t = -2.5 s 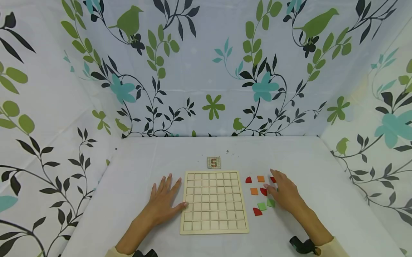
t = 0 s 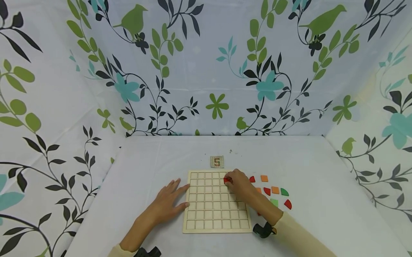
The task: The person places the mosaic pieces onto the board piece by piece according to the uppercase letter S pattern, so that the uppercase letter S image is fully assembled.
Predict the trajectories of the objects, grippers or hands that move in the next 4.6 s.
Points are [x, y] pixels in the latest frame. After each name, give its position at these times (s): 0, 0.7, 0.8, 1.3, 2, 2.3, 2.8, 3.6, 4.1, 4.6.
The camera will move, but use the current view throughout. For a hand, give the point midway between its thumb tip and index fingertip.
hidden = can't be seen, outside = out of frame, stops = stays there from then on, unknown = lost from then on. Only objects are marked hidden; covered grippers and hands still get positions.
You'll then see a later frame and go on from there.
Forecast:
orange square tile: [264, 178] [264, 178] [264, 178] [264, 178] [264, 178] [264, 178] [253, 172] [218, 180] stops
right hand: [221, 181] [221, 181] [226, 179] [261, 177] [259, 178] [259, 177] [249, 172] [215, 179] [212, 184] [225, 176]

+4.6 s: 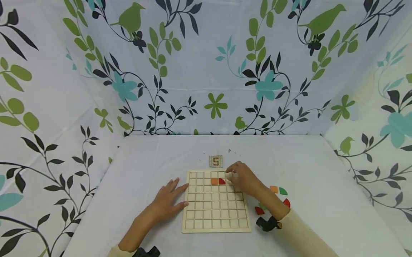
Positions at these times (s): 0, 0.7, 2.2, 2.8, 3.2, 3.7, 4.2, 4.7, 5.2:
red quarter-circle tile: [249, 179] [249, 180] [233, 174] [209, 180] stops
right hand: [224, 176] [245, 180] [229, 174] [205, 180] [203, 183] [203, 183] [208, 180] [247, 185] [248, 191]

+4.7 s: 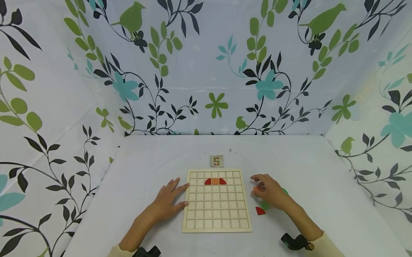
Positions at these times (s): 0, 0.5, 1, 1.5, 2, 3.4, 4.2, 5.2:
orange square tile: [256, 191] [255, 191] [253, 191] [252, 189] [240, 184] [208, 188] stops
right hand: [247, 184] [248, 191] [247, 191] [246, 190] [234, 184] [203, 191] [227, 187] [262, 193]

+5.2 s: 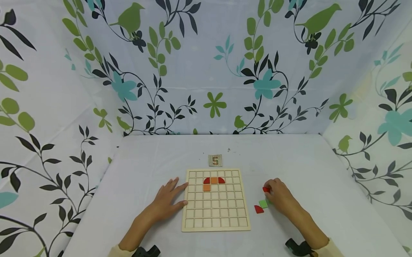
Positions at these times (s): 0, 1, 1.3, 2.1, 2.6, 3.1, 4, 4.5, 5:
red quarter-circle tile: [266, 189] [238, 185] [219, 190] [206, 194] stops
orange square tile: [274, 187] [274, 187] [274, 187] [274, 187] [274, 187] [274, 187] [274, 186] [268, 183] [263, 181]
right hand: [261, 192] [232, 187] [214, 191] [203, 198] [203, 196] [207, 195] [269, 185] [263, 183] [257, 181]

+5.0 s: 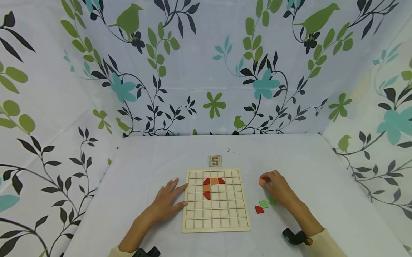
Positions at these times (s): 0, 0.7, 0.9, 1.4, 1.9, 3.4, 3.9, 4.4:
orange square tile: [263, 181] [243, 183] [232, 187] [219, 194] [215, 195] stops
right hand: [257, 181] [236, 183] [227, 187] [215, 196] [211, 198] [274, 187] [277, 189] [270, 188]

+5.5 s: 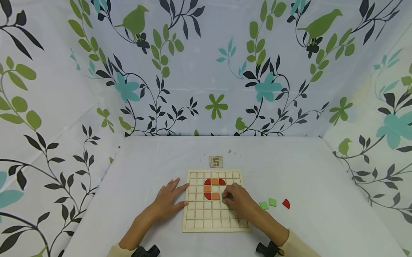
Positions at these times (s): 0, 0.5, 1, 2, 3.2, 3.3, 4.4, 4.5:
light green square tile: [264, 206] [264, 206] [264, 206] [264, 206] [259, 201] [257, 200] [225, 205] [224, 205]
right hand: [220, 199] [220, 199] [220, 199] [261, 207] [252, 201] [251, 200] [220, 208] [221, 208]

